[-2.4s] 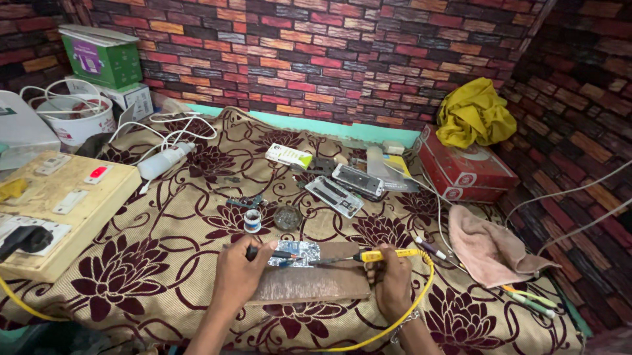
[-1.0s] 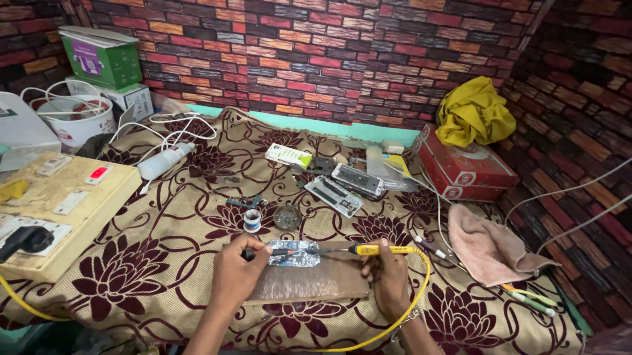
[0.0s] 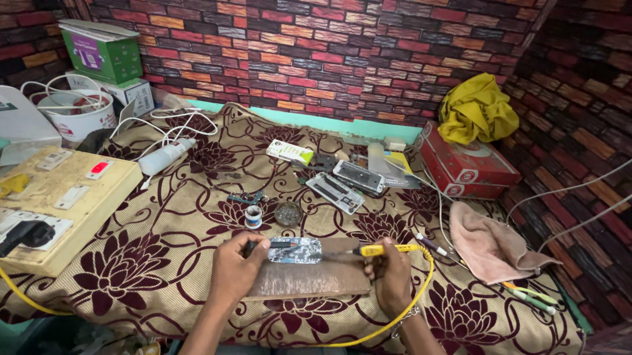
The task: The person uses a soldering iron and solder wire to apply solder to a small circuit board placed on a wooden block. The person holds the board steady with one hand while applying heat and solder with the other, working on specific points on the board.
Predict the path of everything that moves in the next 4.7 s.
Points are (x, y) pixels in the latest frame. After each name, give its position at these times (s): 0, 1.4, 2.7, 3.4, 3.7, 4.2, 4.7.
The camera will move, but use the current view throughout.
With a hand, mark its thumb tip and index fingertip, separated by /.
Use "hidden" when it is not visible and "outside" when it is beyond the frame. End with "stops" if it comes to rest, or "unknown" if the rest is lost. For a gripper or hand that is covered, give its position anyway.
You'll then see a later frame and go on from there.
right hand: (387, 239)/(372, 251) (389, 241)/(374, 250) (393, 238)/(378, 248) (394, 237)/(377, 247) (396, 237)/(378, 248) (403, 237)/(384, 245) (398, 235)/(378, 247)

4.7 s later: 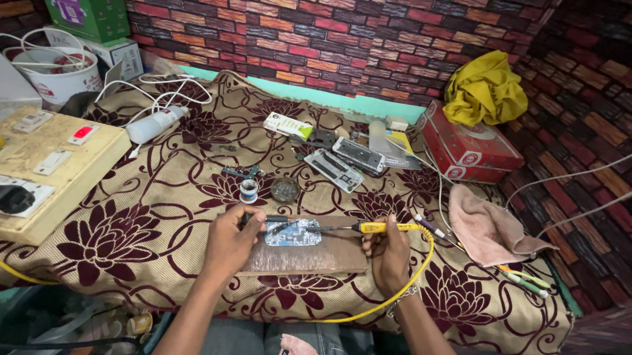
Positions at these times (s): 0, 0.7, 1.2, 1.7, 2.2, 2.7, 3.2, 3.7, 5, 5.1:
yellow soldering iron: (364, 228) (369, 228) (376, 229) stops
right hand: (395, 217)/(374, 227) (400, 217)/(378, 226) (409, 219)/(387, 230) stops

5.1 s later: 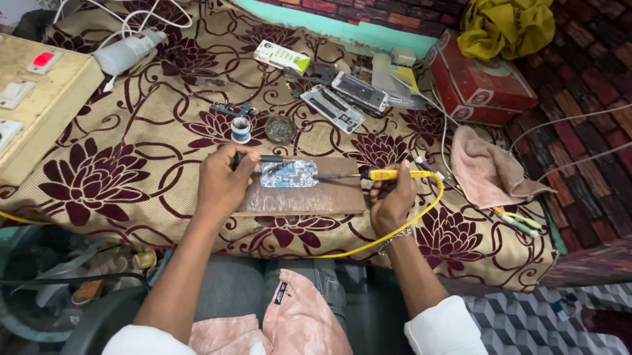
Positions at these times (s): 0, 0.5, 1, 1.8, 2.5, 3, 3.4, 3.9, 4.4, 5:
yellow soldering iron: (374, 175) (365, 170) (364, 169) (361, 170) (362, 170) (361, 170) (361, 170) (367, 167) stops
right hand: (409, 162)/(388, 171) (400, 158)/(377, 167) (398, 157)/(374, 169) (396, 159)/(374, 167) (397, 158)/(372, 169) (396, 158)/(371, 168) (396, 159)/(372, 167) (404, 159)/(379, 164) stops

